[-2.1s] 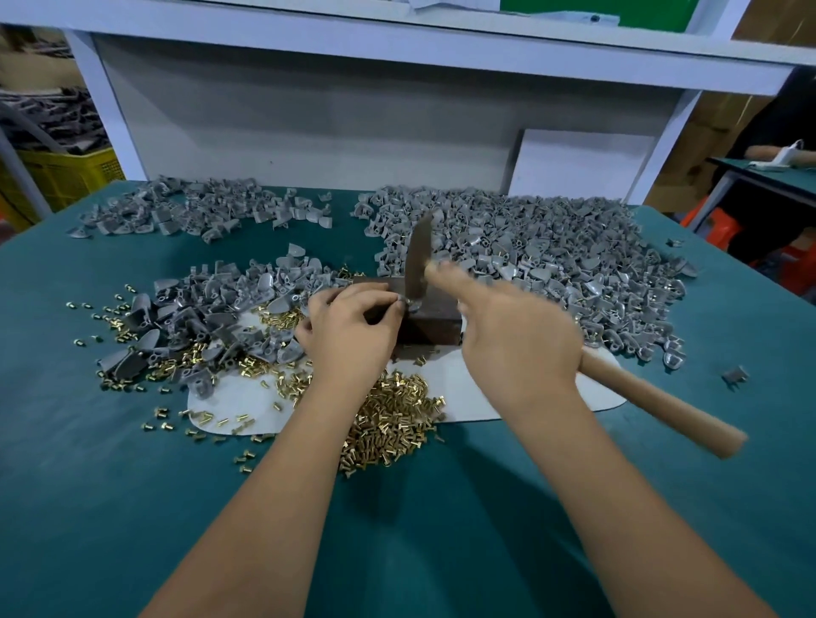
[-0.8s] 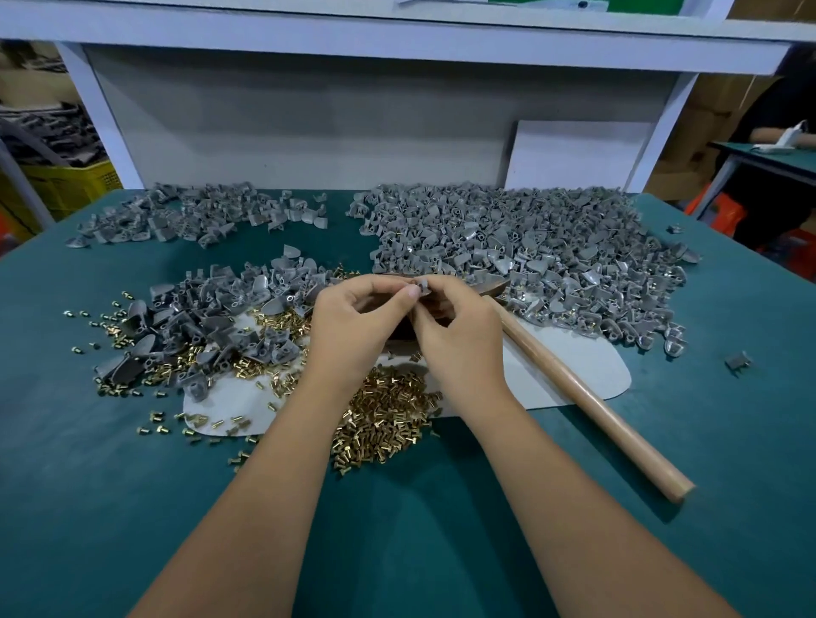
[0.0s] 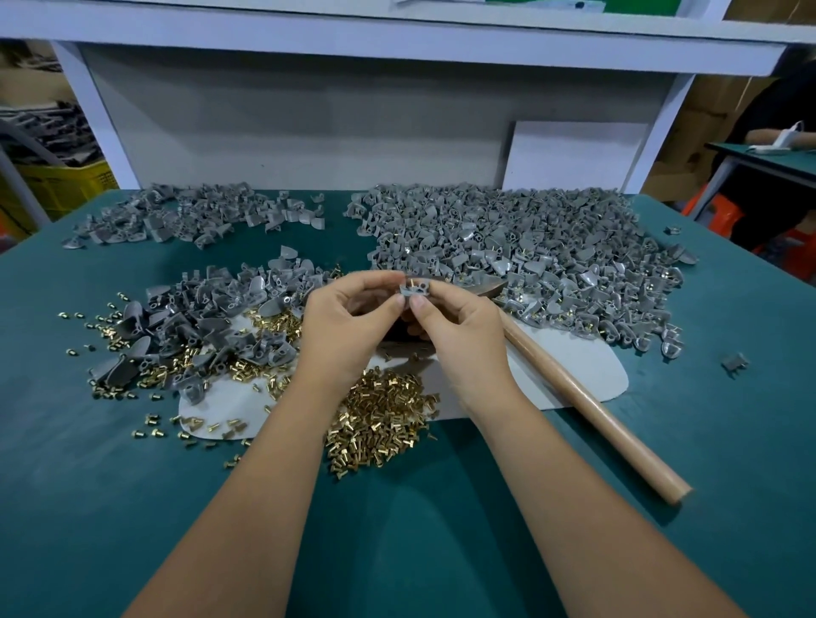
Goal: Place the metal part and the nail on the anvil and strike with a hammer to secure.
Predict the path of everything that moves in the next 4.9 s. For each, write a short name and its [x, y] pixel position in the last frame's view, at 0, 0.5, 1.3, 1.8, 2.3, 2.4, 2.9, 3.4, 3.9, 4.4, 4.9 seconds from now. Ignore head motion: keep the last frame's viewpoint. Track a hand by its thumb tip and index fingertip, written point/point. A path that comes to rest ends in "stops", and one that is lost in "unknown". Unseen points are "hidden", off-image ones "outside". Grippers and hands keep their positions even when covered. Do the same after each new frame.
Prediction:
small grey metal part: [413, 289] [477, 258] hidden hidden hidden hidden hidden hidden hidden hidden hidden
small grey metal part: hidden hidden hidden [352, 278] [386, 296] [389, 299] [382, 288] stops
left hand: [405, 300]/[406, 272] [391, 296]/[403, 278] [296, 308]/[304, 296] [343, 286]/[341, 268] [374, 293]/[383, 284] [376, 295]/[384, 281] [380, 292]/[385, 288] stops
right hand: [413, 296]/[401, 280] [461, 255]/[498, 218] [320, 372]/[327, 359] [348, 332]/[344, 331] [424, 291]/[416, 280] [426, 287]/[416, 273] [387, 282]/[383, 274] [390, 291]/[383, 289] [398, 293]/[391, 286] [392, 293]/[386, 288] [391, 283]/[382, 289]

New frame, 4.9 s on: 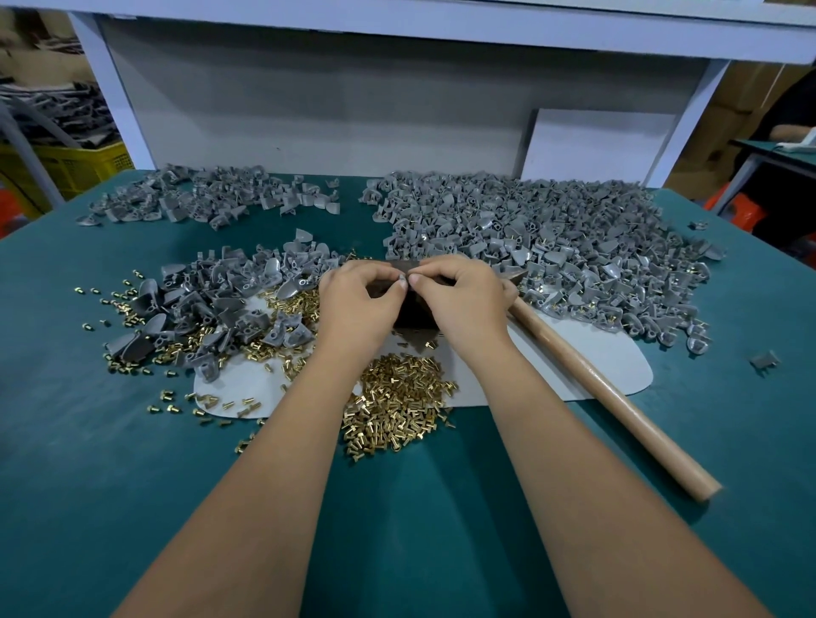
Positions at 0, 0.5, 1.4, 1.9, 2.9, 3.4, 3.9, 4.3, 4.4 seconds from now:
right hand: [410, 268]/[401, 274] [420, 275]/[403, 266] [419, 275]/[408, 274] [422, 271]/[410, 277] [430, 271]/[410, 266] [415, 275]/[407, 278] [415, 270]/[408, 280] [476, 269]/[464, 253] [517, 287]/[519, 286]

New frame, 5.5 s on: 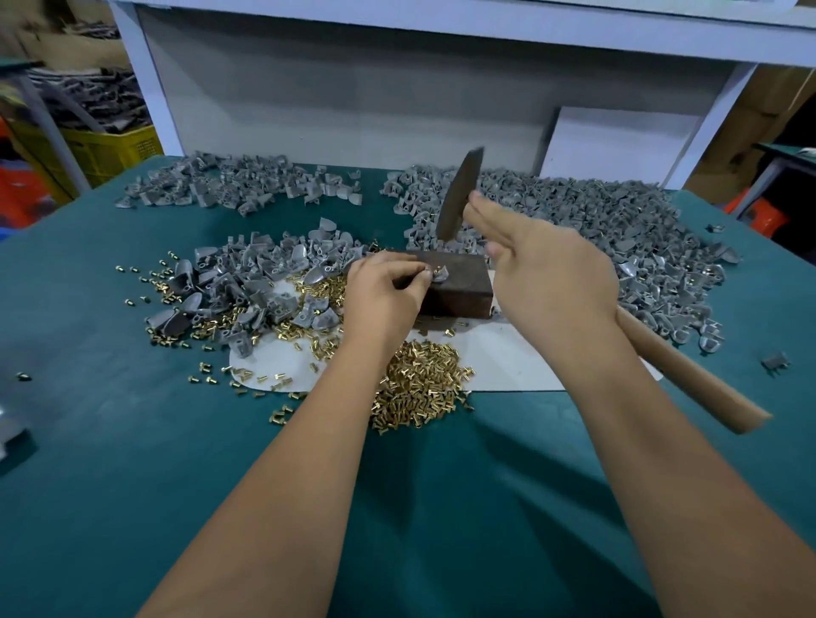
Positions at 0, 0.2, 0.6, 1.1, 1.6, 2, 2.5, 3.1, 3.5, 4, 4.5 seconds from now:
wooden-handled hammer: [609, 312] [606, 326] [598, 333] [587, 340] [575, 337] [578, 355] [614, 353] [605, 366] [606, 372] stops
small grey metal part: [437, 274] [437, 275] [438, 276] [438, 273] [438, 273] [438, 273] [442, 272] [455, 269] [453, 267] [462, 263] [458, 262]
small brass nail: [437, 270] hidden hidden hidden hidden hidden hidden hidden [454, 262] [456, 258] [458, 253]
left hand: [425, 268]/[424, 262] [424, 268]/[424, 263] [425, 269]/[425, 265] [424, 268]/[426, 265] [426, 268]/[426, 265] [426, 267]/[428, 264] [429, 266]/[437, 266] [444, 265]/[448, 267] [438, 260]/[452, 265] [454, 266]/[457, 260] [452, 266]/[453, 244]
right hand: [493, 236]/[475, 178] [484, 262]/[454, 213] [483, 263]/[456, 211] [490, 268]/[466, 205] [496, 293]/[476, 215] [491, 284]/[472, 217] [543, 286]/[563, 222] [524, 271]/[530, 245] [468, 270]/[473, 239] [456, 270]/[459, 264] [463, 269]/[466, 255]

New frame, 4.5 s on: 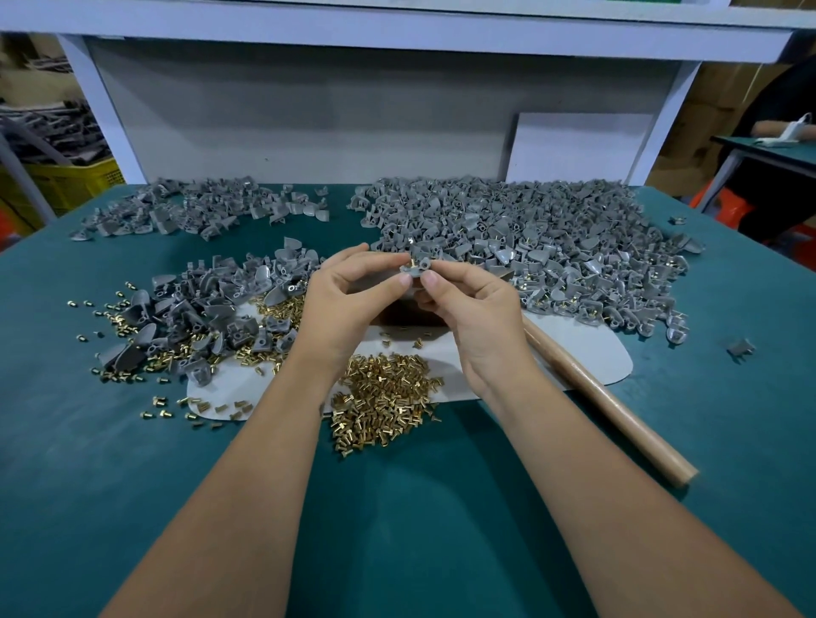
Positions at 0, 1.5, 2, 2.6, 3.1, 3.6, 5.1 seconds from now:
wooden-handled hammer: [574, 373] [574, 373] [574, 373] [574, 373] [574, 373] [569, 358] [562, 326]
small grey metal part: [414, 273] [412, 272] [415, 275] [402, 287] stops
small brass nail: [413, 264] [429, 270] hidden hidden hidden [405, 282] hidden
left hand: [408, 277]/[407, 255] [410, 291]/[415, 256] [402, 290]/[410, 276] [397, 283]/[399, 278] [396, 282]/[401, 281] [394, 280]/[397, 283] [393, 280]/[390, 277]
right hand: [421, 280]/[421, 265] [419, 278]/[422, 278] [467, 281]/[455, 259] [410, 277]/[406, 281] [423, 279]/[413, 290] [503, 290]/[522, 306] [457, 277]/[415, 219]

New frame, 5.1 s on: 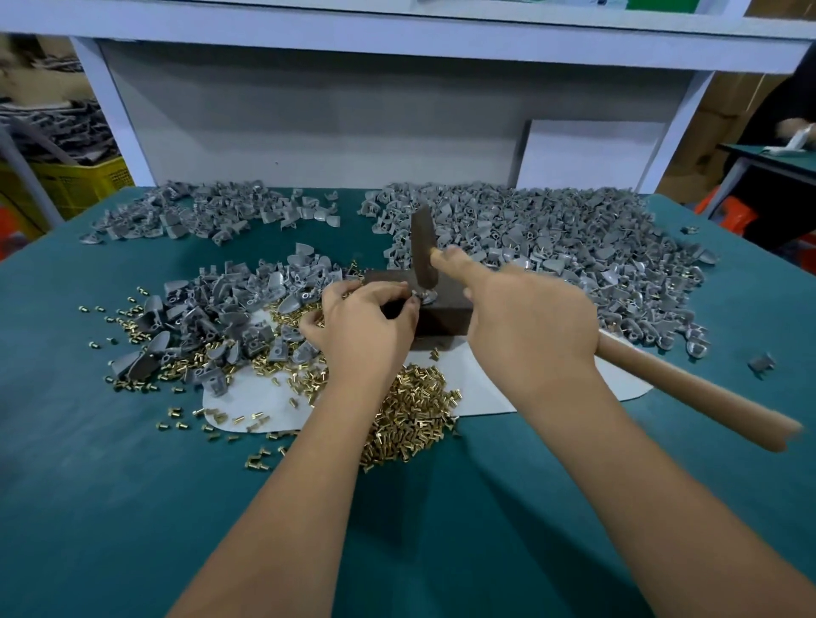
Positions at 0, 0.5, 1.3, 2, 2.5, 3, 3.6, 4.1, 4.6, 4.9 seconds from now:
wooden-handled hammer: [599, 345] [591, 323] [588, 377] stops
small grey metal part: [425, 296] [424, 295] [426, 286] [438, 278] [442, 279] hidden hidden hidden hidden hidden
small grey metal part: hidden hidden hidden hidden hidden hidden hidden [328, 276] [372, 269] [400, 279]
left hand: [410, 289]/[407, 286] [410, 290]/[413, 293] [414, 284]/[421, 286] [431, 289]/[427, 258] [437, 286]/[431, 261] [404, 291]/[411, 278] [301, 319]/[311, 307] [334, 280]/[325, 257] [382, 281]/[380, 248] [403, 289]/[404, 261]
right hand: [479, 289]/[438, 230] [514, 249]/[508, 196] [430, 303]/[419, 263] [440, 289]/[442, 271] [449, 292]/[441, 278] [486, 233]/[522, 198] [344, 364]/[340, 358] [365, 337]/[345, 334] [432, 285]/[424, 275] [443, 285]/[434, 278]

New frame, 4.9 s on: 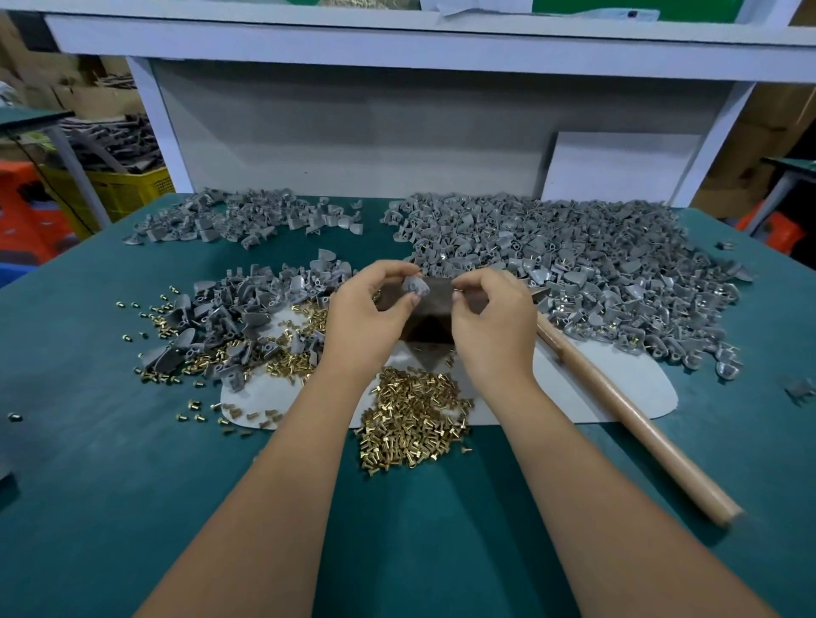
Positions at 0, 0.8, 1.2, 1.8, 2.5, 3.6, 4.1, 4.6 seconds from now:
small grey metal part: [416, 285] [421, 296] [424, 301] [428, 297] [427, 306] stops
dark metal anvil block: [430, 311] [430, 311] [430, 311] [436, 327] [429, 331] stops
left hand: [418, 296]/[420, 269] [429, 302]/[430, 294] [412, 299]/[424, 292] [419, 301]/[423, 282] [420, 305]/[424, 305] [425, 305]/[431, 302] stops
right hand: [458, 294]/[449, 285] [458, 298]/[451, 291] [469, 289]/[464, 284] [441, 292]/[434, 287] [435, 298]/[429, 296] [439, 300]/[435, 304] [444, 301]/[437, 309] [435, 299]/[429, 306]

